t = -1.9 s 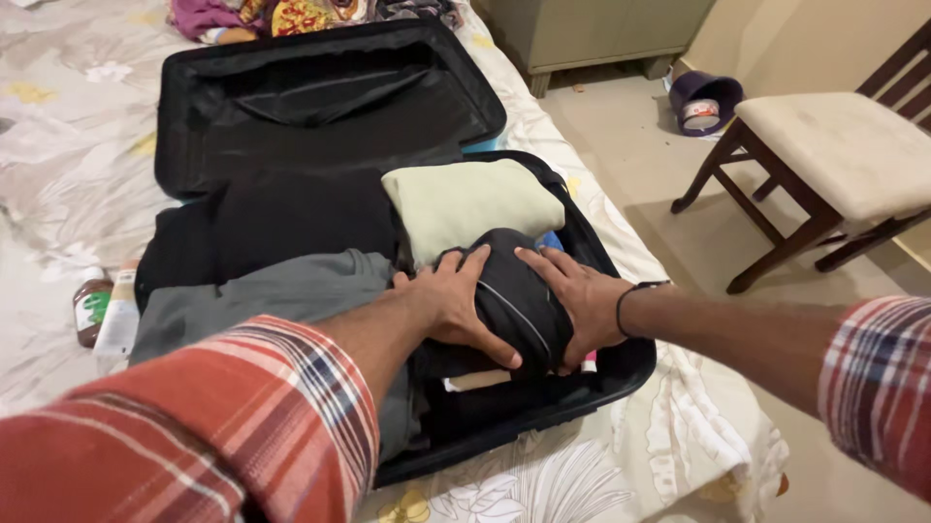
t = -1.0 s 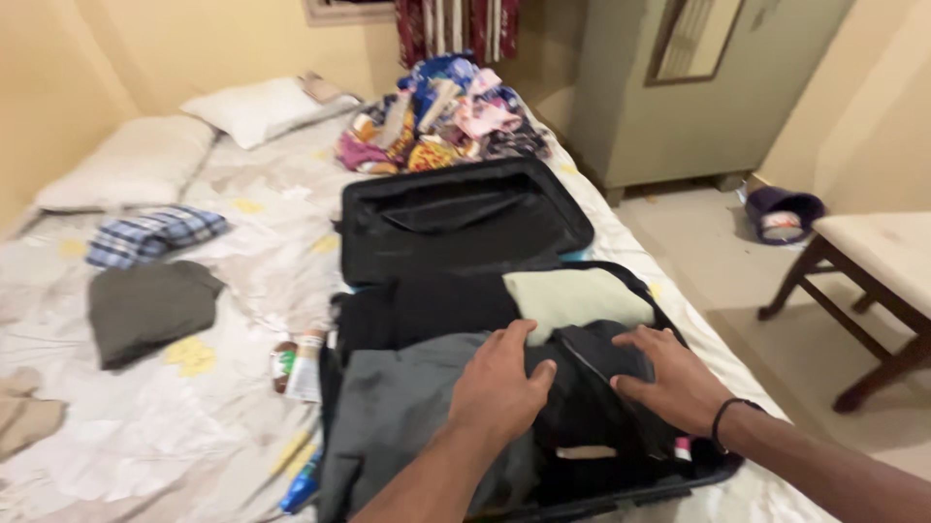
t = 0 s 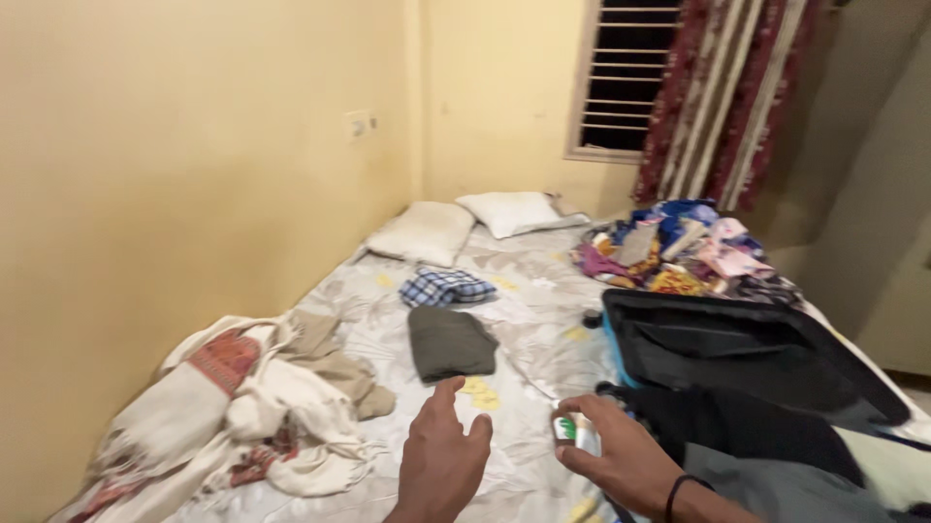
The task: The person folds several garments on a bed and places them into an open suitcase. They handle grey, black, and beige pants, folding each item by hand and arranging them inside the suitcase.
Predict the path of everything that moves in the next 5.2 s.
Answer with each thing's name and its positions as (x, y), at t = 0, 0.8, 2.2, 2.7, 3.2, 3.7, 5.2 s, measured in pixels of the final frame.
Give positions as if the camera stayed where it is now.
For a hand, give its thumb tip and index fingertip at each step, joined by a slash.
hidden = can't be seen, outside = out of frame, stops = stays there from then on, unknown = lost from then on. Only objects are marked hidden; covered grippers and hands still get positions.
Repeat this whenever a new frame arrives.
beige cargo pants: (335, 363) (335, 363) (335, 363) (335, 363) (335, 363) (349, 383) (337, 383)
left hand: (485, 417)/(457, 379) (333, 374)/(302, 345) (354, 352)/(330, 325) (358, 362)/(351, 346) (352, 377)/(348, 369) (340, 399)/(340, 396) (301, 373)/(302, 374)
right hand: (556, 451)/(560, 407) (418, 385)/(423, 331) (400, 357)/(424, 329) (394, 350)/(416, 325) (382, 339)/(402, 322) (380, 349)/(394, 339) (391, 382)/(401, 379)

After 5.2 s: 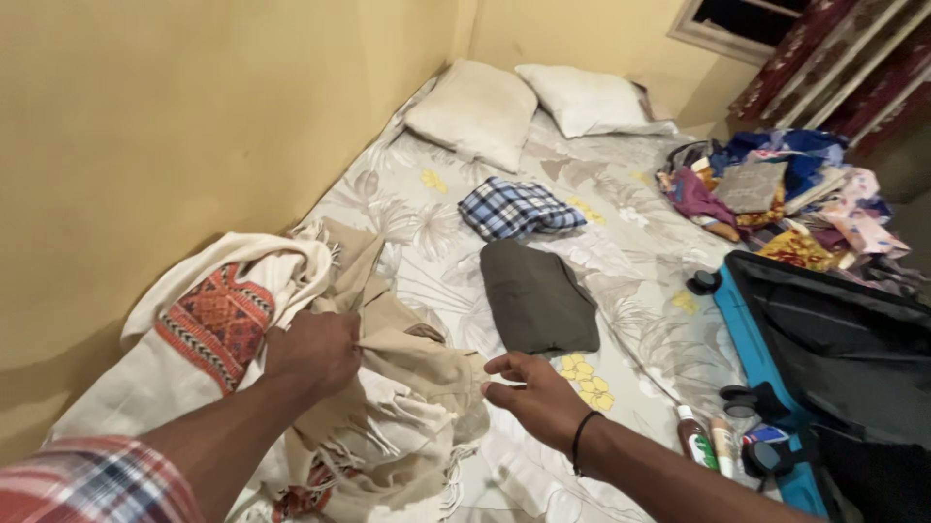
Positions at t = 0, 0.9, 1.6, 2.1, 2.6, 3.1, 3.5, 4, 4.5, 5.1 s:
beige cargo pants: (390, 349) (721, 326) outside outside outside outside outside outside outside outside
left hand: (350, 347)/(349, 343) (743, 137)/(725, 164) outside outside outside (869, 412)/(833, 416) (832, 370)/(809, 354) outside outside (779, 507)/(758, 424)
right hand: (485, 388)/(488, 372) (664, 369)/(677, 345) outside outside outside/(893, 336) outside outside outside outside/(915, 379) outside

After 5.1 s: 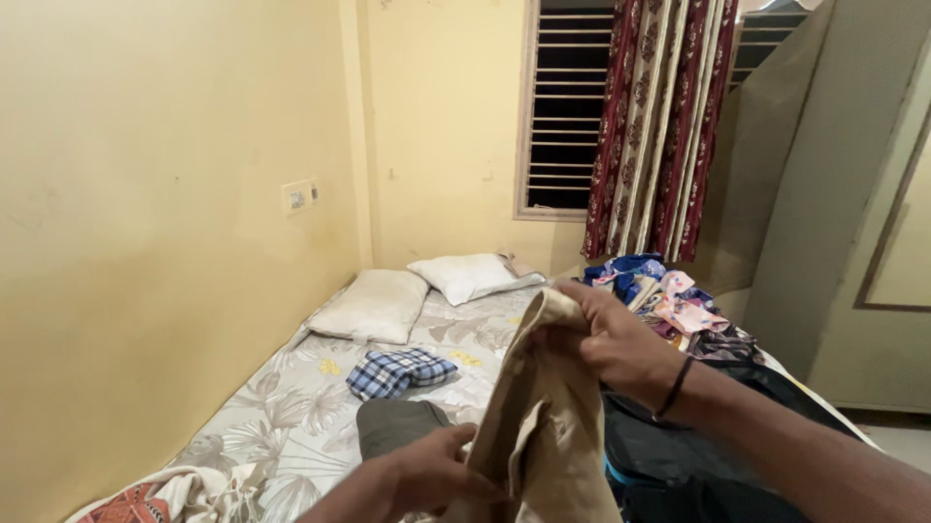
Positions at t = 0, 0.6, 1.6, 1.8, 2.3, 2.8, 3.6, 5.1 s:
beige cargo pants: (550, 421) (546, 411) (478, 429) (472, 434) (479, 445) (501, 443) (485, 435) (503, 401)
left hand: (494, 498)/(502, 450) (407, 450)/(411, 427) (350, 337)/(352, 319) (344, 369)/(343, 346) (354, 386)/(340, 401) (381, 372)/(399, 386) (349, 392)/(344, 372) (508, 324)/(492, 329)
right hand: (546, 344)/(526, 320) (611, 291)/(600, 275) (599, 382)/(585, 373) (591, 394)/(579, 384) (593, 404)/(584, 389) (609, 414)/(598, 407) (627, 335)/(600, 300) (573, 324)/(538, 311)

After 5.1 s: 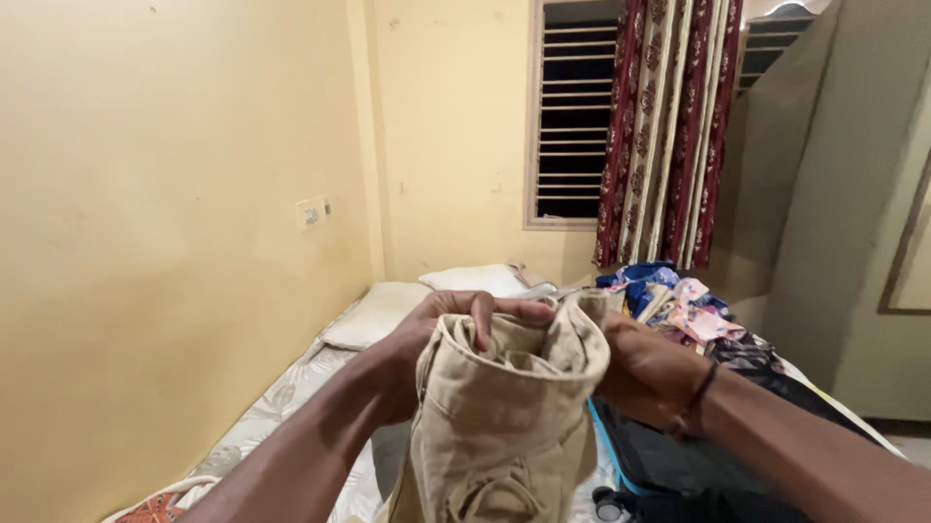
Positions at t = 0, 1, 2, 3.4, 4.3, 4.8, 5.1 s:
beige cargo pants: (502, 414) (524, 432) (524, 380) (460, 302) (453, 326) (445, 375) (437, 387)
left hand: (504, 338)/(488, 344) (454, 386)/(460, 379) (455, 389)/(466, 394) (401, 257)/(362, 225) (391, 177)/(403, 173) (362, 275)/(372, 290) (370, 321)/(379, 282)
right hand: (569, 336)/(536, 324) (597, 351)/(591, 339) (603, 247)/(603, 241) (504, 140)/(498, 132) (539, 225)/(524, 237) (520, 302)/(533, 304) (495, 336)/(511, 323)

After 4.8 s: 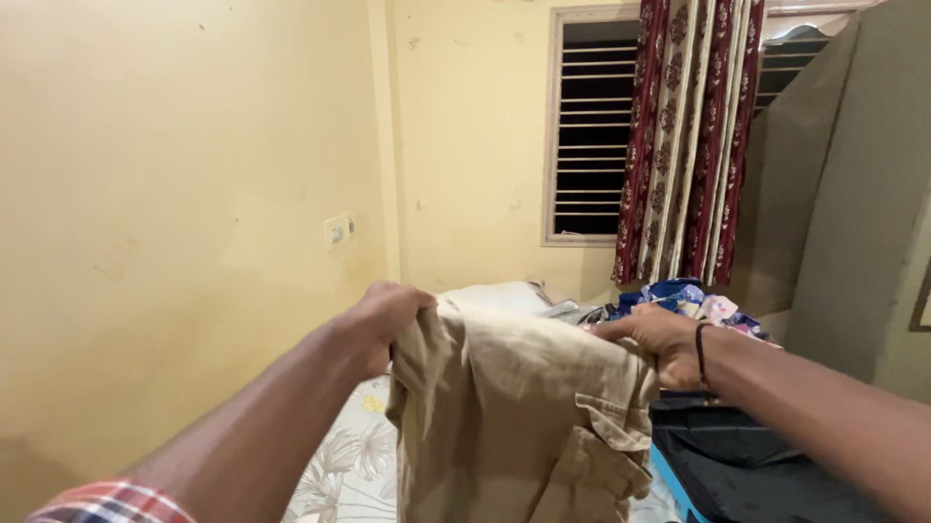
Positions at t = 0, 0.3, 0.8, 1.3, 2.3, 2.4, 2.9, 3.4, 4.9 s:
beige cargo pants: (516, 407) (510, 421) (514, 417) (524, 412) (570, 368) (572, 375) (565, 377) (529, 374) (600, 398)
left hand: (429, 300)/(436, 315) (441, 351)/(442, 307) (431, 337)/(438, 316) (504, 317)/(496, 295) (493, 345)/(549, 370) (500, 346)/(558, 367) (510, 329)/(547, 339) (534, 331)/(531, 341) (484, 338)/(553, 370)
right hand: (591, 327)/(601, 327) (572, 365)/(577, 348) (589, 391)/(599, 363) (573, 414)/(549, 368) (600, 292)/(535, 332) (607, 295)/(544, 326) (613, 371)/(587, 380) (562, 319)/(559, 348) (624, 342)/(585, 359)

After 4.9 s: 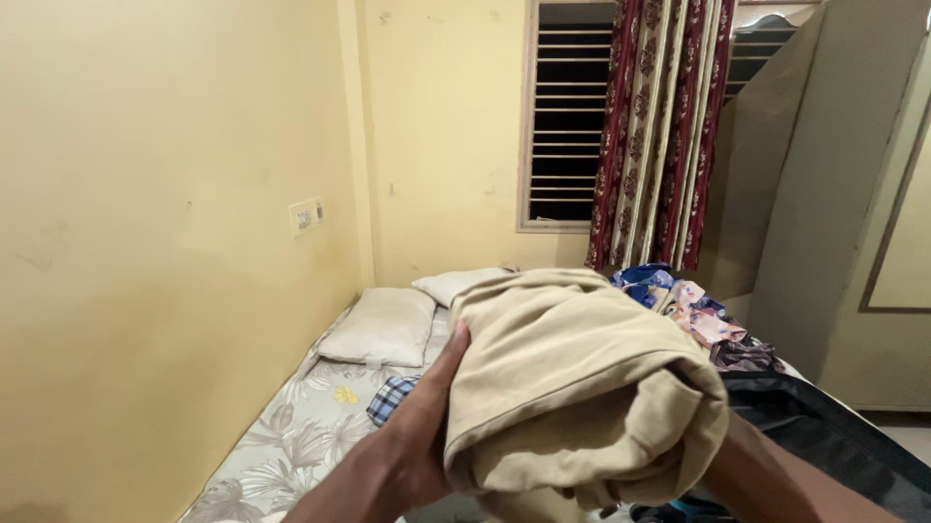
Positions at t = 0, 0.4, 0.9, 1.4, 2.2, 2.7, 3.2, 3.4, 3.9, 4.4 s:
beige cargo pants: (579, 385) (604, 362) (547, 367) (522, 334) (554, 368) (571, 371) (586, 402) (611, 427) (616, 414) (523, 431)
left hand: (462, 328)/(533, 359) (504, 305)/(551, 327) (528, 319)/(532, 332) (577, 415)/(559, 396) (487, 479)/(492, 383) (504, 364)/(534, 385) (545, 413)/(547, 424) (565, 452)/(561, 452) (584, 408)/(558, 416) (527, 403)/(490, 422)
right hand: (602, 329)/(564, 346) (635, 299)/(598, 318) (619, 301)/(633, 316) (559, 335)/(530, 351) (608, 330)/(571, 343) (626, 329)/(581, 348) (651, 388)/(614, 410) (682, 402)/(638, 436) (674, 363)/(665, 367) (601, 501)/(585, 401)

